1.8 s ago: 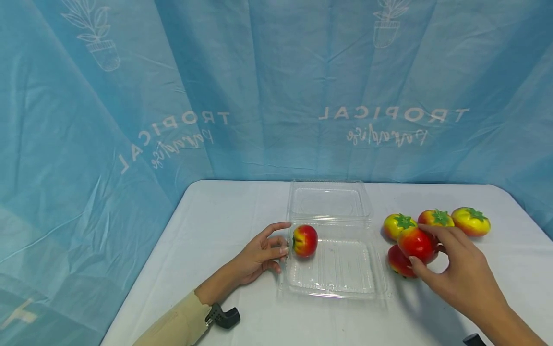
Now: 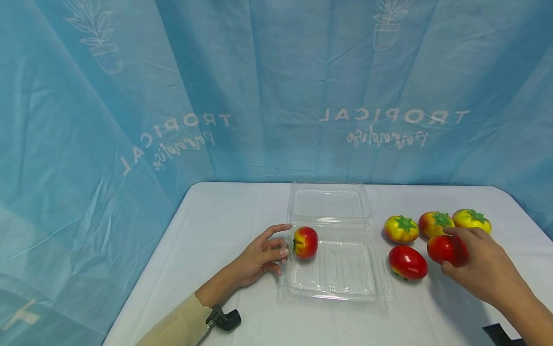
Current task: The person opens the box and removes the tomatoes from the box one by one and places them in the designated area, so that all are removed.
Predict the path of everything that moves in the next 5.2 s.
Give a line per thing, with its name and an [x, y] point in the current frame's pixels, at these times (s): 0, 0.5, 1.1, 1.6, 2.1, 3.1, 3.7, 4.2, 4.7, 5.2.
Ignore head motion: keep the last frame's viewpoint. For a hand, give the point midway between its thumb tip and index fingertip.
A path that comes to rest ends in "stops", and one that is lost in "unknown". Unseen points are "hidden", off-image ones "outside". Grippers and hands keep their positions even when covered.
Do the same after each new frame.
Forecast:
right hand: [437, 254] [438, 254] [435, 256] [436, 257] [437, 254] [390, 251] [362, 252] [348, 252] [336, 251] [328, 251]

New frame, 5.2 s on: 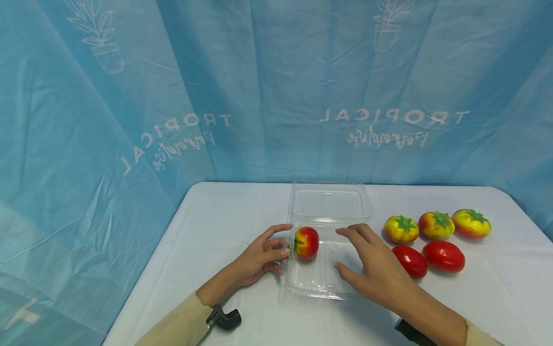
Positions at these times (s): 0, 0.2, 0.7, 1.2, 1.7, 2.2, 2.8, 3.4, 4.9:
red tomato with yellow top: [306, 242] [306, 242] [306, 242] [306, 242] [306, 242] [306, 244] [307, 247] [309, 246] [325, 250]
right hand: [329, 251] [325, 252] [314, 250] [306, 247] [302, 244] [299, 245] [298, 247] [298, 247] [316, 253]

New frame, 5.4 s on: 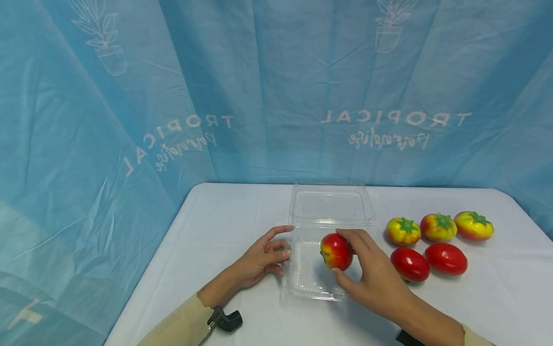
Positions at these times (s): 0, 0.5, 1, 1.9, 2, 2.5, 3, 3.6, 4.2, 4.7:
red tomato with yellow top: [336, 252] [347, 251] [354, 250] [371, 248] [373, 248] [387, 245] [399, 244] [419, 239] [446, 233] [463, 234]
right hand: [327, 254] [337, 253] [344, 252] [361, 252] [363, 251] [378, 248] [388, 246] [410, 241] [440, 236] [456, 237]

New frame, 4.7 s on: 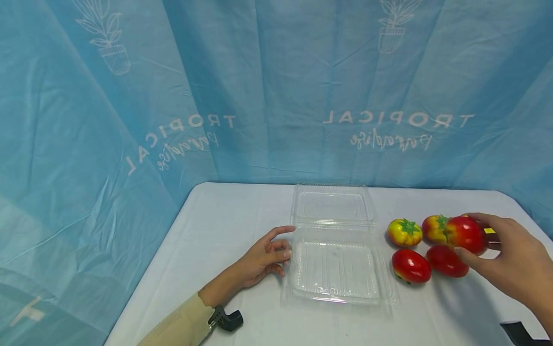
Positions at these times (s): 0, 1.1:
red tomato with yellow top: [466, 235] [483, 244]
right hand: [458, 238] [474, 248]

